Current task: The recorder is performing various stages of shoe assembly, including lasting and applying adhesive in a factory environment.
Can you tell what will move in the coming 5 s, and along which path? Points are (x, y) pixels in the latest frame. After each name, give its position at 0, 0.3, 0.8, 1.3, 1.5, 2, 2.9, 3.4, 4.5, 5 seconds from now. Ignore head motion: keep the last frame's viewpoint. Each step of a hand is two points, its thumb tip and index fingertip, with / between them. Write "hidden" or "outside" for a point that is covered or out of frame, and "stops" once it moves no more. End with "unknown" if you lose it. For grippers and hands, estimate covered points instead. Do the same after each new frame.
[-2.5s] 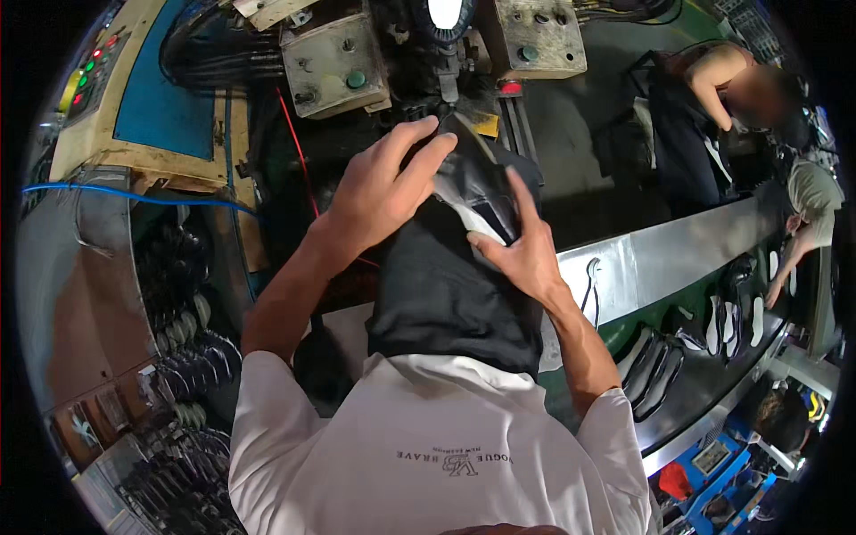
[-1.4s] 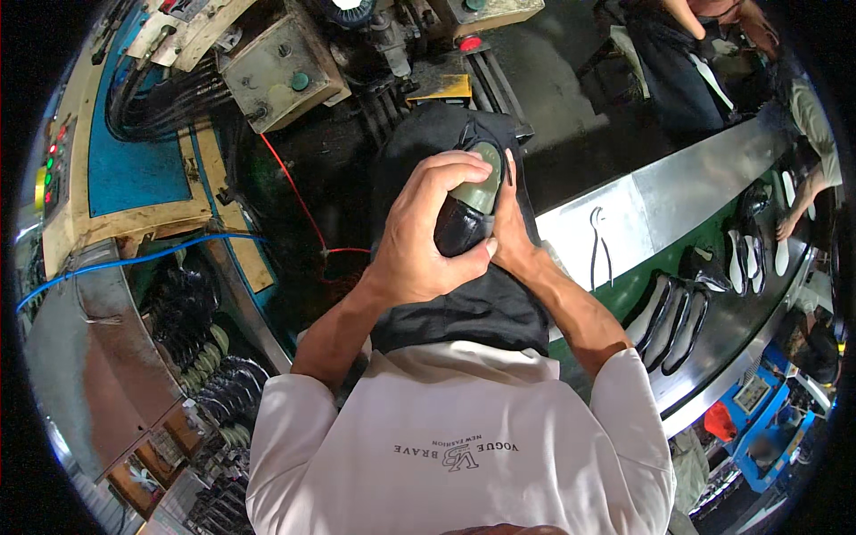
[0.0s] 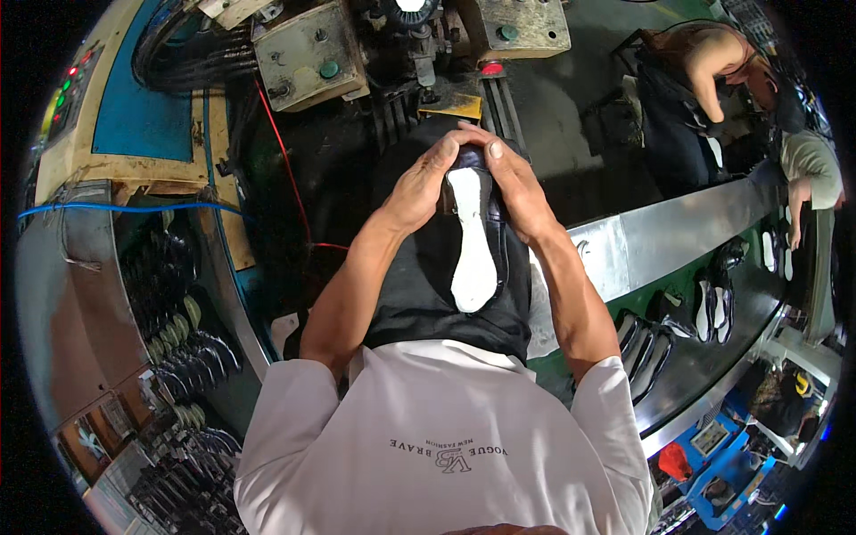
black shoe on last with white insole: (473, 230) (480, 235) (489, 240) (489, 241) (490, 240) (490, 238) (483, 240) (465, 232) outside outside
black shoe on last with white insole: (411, 9) (411, 9) (411, 9) (411, 9) (411, 9) (411, 9) (411, 9) (411, 9) outside (359, 168)
left hand: (449, 137)/(484, 143) (464, 153)/(489, 153) (482, 174)/(498, 146) (481, 179)/(490, 140) (487, 195)/(488, 143) (465, 152)/(489, 133) (485, 159)/(501, 136) (450, 157)/(459, 143) outside (344, 176)/(333, 158)
right hand: (489, 143)/(459, 135) (470, 161)/(464, 145) (486, 164)/(476, 149) (489, 161)/(475, 148) (491, 158)/(477, 144) (488, 159)/(476, 145) (474, 183)/(481, 143) (451, 221)/(477, 170) (447, 1)/outside (382, 9)/outside

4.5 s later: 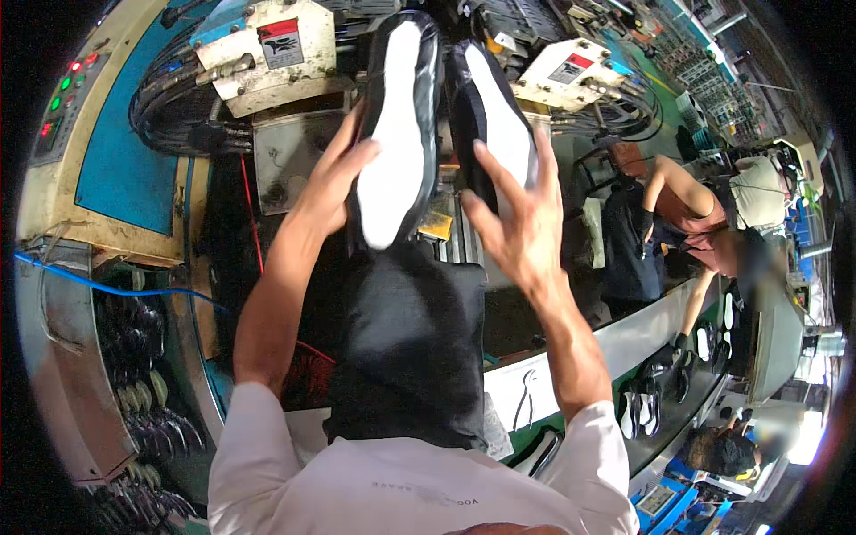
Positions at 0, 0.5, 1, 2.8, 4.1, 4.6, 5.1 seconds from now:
black shoe on last with white insole: (495, 127) (434, 108) (442, 120) hidden hidden hidden hidden
black shoe on last with white insole: (397, 134) (346, 309) (359, 312) (373, 320) (184, 486) hidden hidden
left hand: (376, 138)/(375, 104) (334, 318)/(320, 290) (347, 318)/(335, 291) (365, 341)/(344, 304) (206, 498)/(182, 480) (212, 471)/(202, 469) (203, 369)/(205, 360)
right hand: (472, 200)/(480, 149) (402, 168)/(427, 118) (414, 187)/(422, 169) (434, 56)/(430, 25) (487, 269)/(488, 269) (555, 374)/(559, 365) (499, 500)/(505, 499)

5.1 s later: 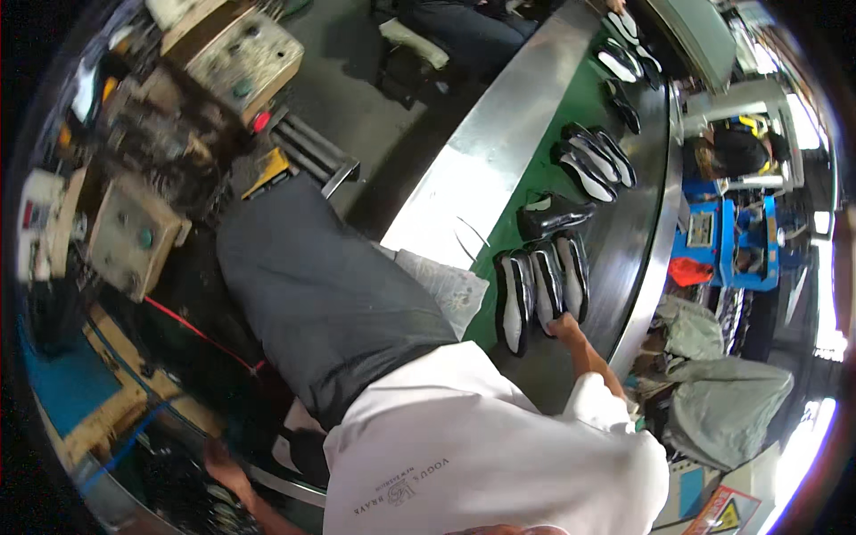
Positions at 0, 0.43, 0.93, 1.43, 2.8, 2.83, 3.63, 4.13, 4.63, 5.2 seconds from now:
black shoe on last with white insole: (515, 301) (511, 282) (530, 239) (376, 197) (211, 249) (219, 250) (252, 259) (280, 282) (280, 280) (293, 279)
left hand: (217, 455)/(213, 447) (232, 288)/(234, 278) (268, 291)/(273, 279) (334, 157)/(319, 103) (201, 305)/(154, 258) (226, 312)/(164, 262) (269, 294)/(235, 216) (206, 228)/(248, 199) (226, 225)/(249, 203) (248, 229)/(244, 195)
right hand: (551, 323)/(557, 317) (492, 322)/(526, 307) (516, 247)/(540, 244) (388, 240)/(402, 186) (298, 263)/(270, 187) (295, 258)/(273, 179) (303, 270)/(283, 190) (263, 211)/(246, 187) (238, 230)/(236, 217) (247, 216)/(239, 212)

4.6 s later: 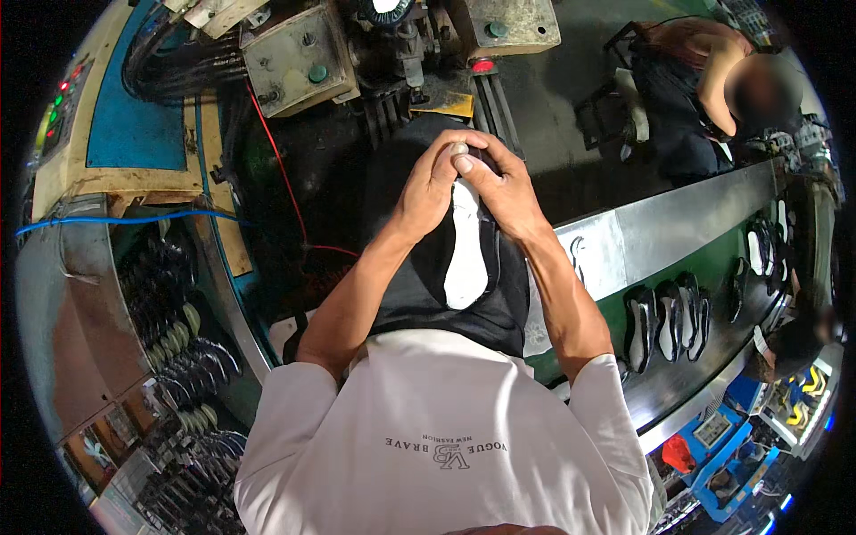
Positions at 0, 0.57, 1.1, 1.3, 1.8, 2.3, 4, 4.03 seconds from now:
black shoe on last with white insole: (387, 8) (387, 8) (387, 8) (387, 8) (387, 8) (387, 8) (302, 196) (301, 198)
black shoe on last with white insole: (469, 230) (475, 236) (474, 233) (471, 232) (469, 232) (452, 238) outside outside
left hand: (456, 147)/(482, 147) (466, 165)/(481, 137) (473, 173)/(472, 129) (464, 152)/(477, 129) (470, 142)/(485, 129) (428, 151)/(445, 139) (283, 208)/(287, 177) (281, 213)/(286, 177)
right hand: (459, 158)/(456, 144) (472, 154)/(461, 143) (472, 144)/(458, 136) (468, 141)/(455, 136) (480, 148)/(464, 136) (430, 167)/(433, 147) (387, 6)/outside (383, 8)/outside

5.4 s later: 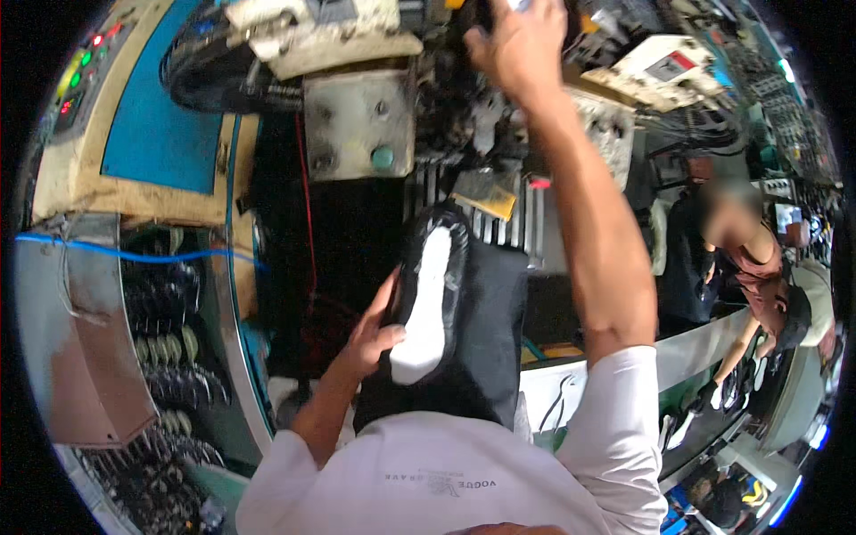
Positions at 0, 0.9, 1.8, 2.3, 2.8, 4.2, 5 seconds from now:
black shoe on last with white insole: (428, 297) (270, 392) (220, 432) hidden hidden hidden hidden
black shoe on last with white insole: (511, 13) (511, 242) stops
black shoe on last with white insole: hidden hidden hidden hidden (484, 488) (488, 324) (477, 328)
left hand: (402, 335)/(406, 269) (271, 415)/(244, 402) (238, 449)/(220, 427) (259, 364)/(258, 352) (510, 391)/(525, 384) (469, 336)/(488, 319) (495, 422)/(520, 399)
right hand: (488, 28)/outside (482, 245)/(488, 221) (507, 257)/(514, 233) (516, 328)/(529, 309) (504, 521)/(504, 521) (487, 392)/(524, 346) (479, 368)/(526, 334)

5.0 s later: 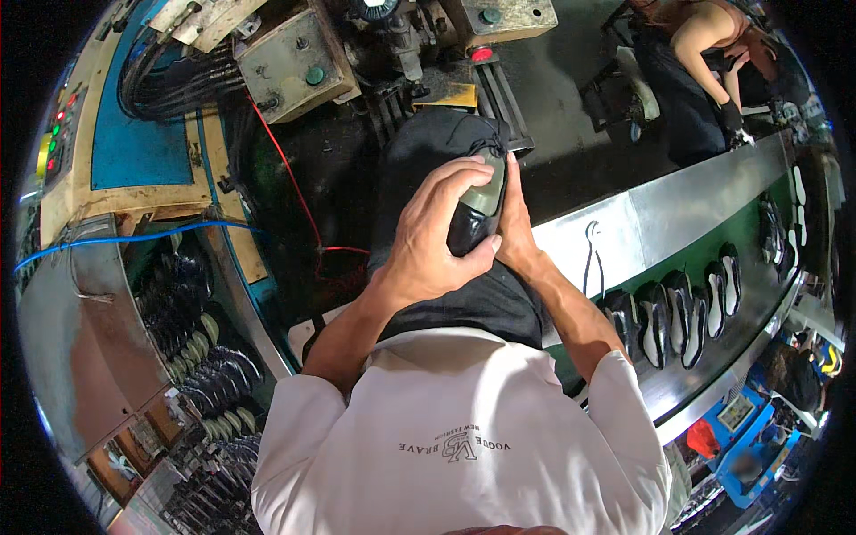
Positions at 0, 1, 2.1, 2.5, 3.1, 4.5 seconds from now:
black shoe on last with white insole: (376, 8) (376, 8) (376, 8) (376, 8) (376, 8) (338, 204)
black shoe on last with white insole: (477, 203) (483, 224) (490, 237) (486, 239) (463, 183) outside
left hand: (489, 238)/(491, 174) (445, 131)/(483, 132) (475, 162)/(491, 136) (482, 153)/(499, 138) (404, 114)/(418, 112) (321, 215)/(322, 189)
right hand: (476, 219)/(506, 157) (505, 142)/(481, 124) (481, 148)/(468, 144) (493, 156)/(477, 141) (477, 259)/(452, 212) (361, 17)/outside

